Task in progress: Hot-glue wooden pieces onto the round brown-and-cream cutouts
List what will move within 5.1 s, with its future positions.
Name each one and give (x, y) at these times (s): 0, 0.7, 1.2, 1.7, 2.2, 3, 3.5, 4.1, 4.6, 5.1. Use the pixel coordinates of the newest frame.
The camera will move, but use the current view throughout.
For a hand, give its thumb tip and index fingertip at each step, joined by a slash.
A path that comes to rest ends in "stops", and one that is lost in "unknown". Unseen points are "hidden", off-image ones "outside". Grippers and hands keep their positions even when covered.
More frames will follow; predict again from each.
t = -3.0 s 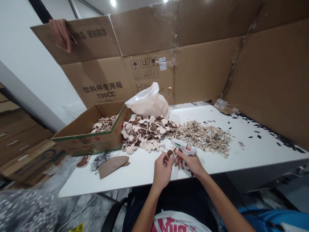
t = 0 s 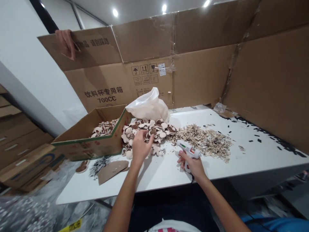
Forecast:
white hot glue gun: (191, 152) (191, 152) (185, 156) (184, 157) (184, 157) (184, 157) (184, 156) (193, 151) (197, 149) (196, 148)
round brown-and-cream cutout: hidden (164, 151) (160, 152) (161, 153) (162, 153) (162, 153) (161, 152) (167, 159) (170, 158) (170, 158)
left hand: (151, 135)/(148, 133) (166, 153)/(163, 152) (161, 154)/(159, 152) (163, 154)/(160, 153) (163, 155)/(160, 153) (163, 154)/(160, 152) (162, 154)/(159, 153) (168, 159)/(166, 161) (172, 145)/(173, 145) (175, 141)/(175, 141)
right hand: (180, 151)/(179, 156) (180, 153)/(179, 159) (177, 161)/(178, 171) (177, 162)/(179, 172) (178, 164)/(180, 172) (178, 164)/(180, 172) (177, 163)/(178, 171) (183, 153)/(182, 158) (186, 150)/(186, 153) (186, 148)/(186, 153)

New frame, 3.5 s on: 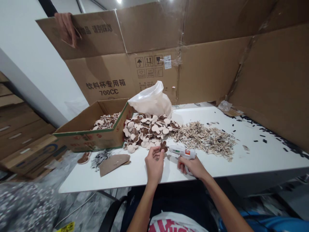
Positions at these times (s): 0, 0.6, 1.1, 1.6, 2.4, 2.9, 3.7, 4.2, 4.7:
white hot glue gun: (186, 152) (196, 148) (200, 146) (199, 145) (199, 145) (197, 145) (199, 145) stops
round brown-and-cream cutout: (163, 148) (169, 155) stops
small wooden ear-outline piece: hidden hidden hidden (177, 136) (182, 145) (182, 147) (185, 146) (185, 148) (182, 147)
left hand: (164, 149)/(161, 148) (170, 155)/(168, 156) (174, 141)/(176, 141) (178, 137)/(178, 137) (184, 144)/(183, 145) (185, 147)/(183, 148) (186, 146)/(186, 148) (184, 148)/(184, 151) (183, 146)/(182, 149)
right hand: (179, 159)/(180, 167) (186, 149)/(184, 155) (189, 146)/(189, 150) (189, 145)/(188, 149) (185, 145)/(186, 148) (184, 146)/(185, 151) (186, 146)/(187, 150) (186, 146)/(187, 148) (188, 144)/(189, 148)

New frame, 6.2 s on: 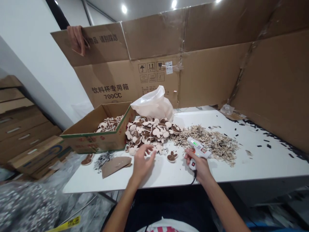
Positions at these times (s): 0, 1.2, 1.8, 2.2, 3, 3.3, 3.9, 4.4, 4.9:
white hot glue gun: (200, 150) (195, 151) (193, 151) stops
left hand: (154, 151)/(154, 149) (180, 152)/(177, 150) (177, 151)/(175, 151) (175, 151)/(173, 151) (172, 153)/(172, 152) (171, 153)/(172, 153) (171, 156)/(175, 156) stops
right hand: (186, 149)/(188, 152) (181, 153)/(181, 155) stops

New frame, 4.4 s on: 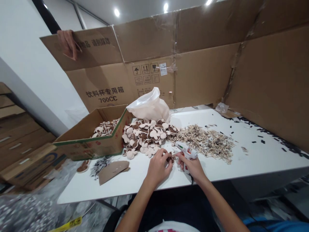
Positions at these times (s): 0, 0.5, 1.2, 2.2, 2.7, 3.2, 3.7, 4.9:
small wooden ear-outline piece: (172, 156) (172, 155) (170, 155) (167, 155) (166, 156) (172, 155) (172, 156) (168, 157)
left hand: (170, 161)/(173, 159) (170, 160)/(173, 158) (170, 160)/(171, 161) (170, 163)/(168, 154) (169, 164)/(168, 155) (174, 166)/(173, 159) (169, 162)/(172, 161) (169, 161)/(168, 160)
right hand: (177, 153)/(179, 156) (177, 153)/(179, 156) (177, 154)/(178, 157) (177, 154)/(179, 157) (177, 154)/(179, 157) (175, 158)/(176, 160) (175, 160)/(176, 161) (174, 161)/(175, 161)

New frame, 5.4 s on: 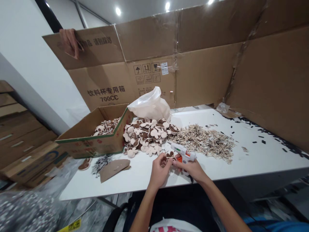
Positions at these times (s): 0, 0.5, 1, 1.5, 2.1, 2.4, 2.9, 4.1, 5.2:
round brown-and-cream cutout: (169, 157) (169, 158) (164, 157) (158, 155) (159, 156) (159, 155) (159, 156) (158, 156) (173, 166)
small wooden ear-outline piece: (169, 155) (169, 155) (161, 154) (154, 152) (155, 153) (155, 152) (155, 153) (155, 153) (171, 161)
left hand: (172, 158)/(169, 164) (173, 159)/(171, 164) (164, 155)/(163, 161) (157, 153)/(158, 159) (158, 154)/(157, 162) (158, 154)/(157, 161) (158, 154)/(157, 162) (158, 154)/(157, 162) (172, 163)/(170, 170)
right hand: (174, 161)/(176, 159) (175, 158)/(175, 161) (176, 156)/(176, 162) (176, 162)/(178, 174) (175, 165)/(181, 178) (175, 165)/(181, 178) (175, 165)/(181, 178) (175, 165)/(181, 178) (179, 154)/(178, 159)

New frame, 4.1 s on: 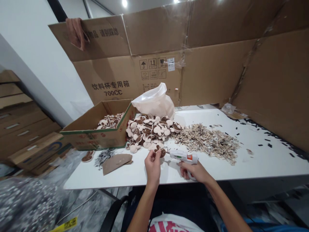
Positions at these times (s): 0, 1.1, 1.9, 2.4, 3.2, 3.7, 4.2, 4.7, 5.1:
white hot glue gun: (188, 157) (194, 153) (195, 150) (204, 149) (204, 148) (201, 148) stops
round brown-and-cream cutout: (161, 152) (175, 163) (178, 159) (186, 150) (186, 150) (183, 151) stops
small wooden ear-outline piece: (157, 149) (173, 158) (180, 154) hidden hidden (185, 147) stops
left hand: (161, 150)/(159, 158) (175, 160)/(173, 167) (172, 158)/(174, 161) (176, 157)/(178, 151) (173, 157)/(176, 159) (176, 155)/(177, 155) (177, 157)/(176, 157) (179, 160)/(178, 161) (178, 159)/(178, 159)
right hand: (178, 163)/(182, 175) (182, 152)/(181, 156) (182, 151)/(184, 156) (192, 145)/(193, 150) (192, 145)/(193, 151) (188, 145)/(189, 149) stops

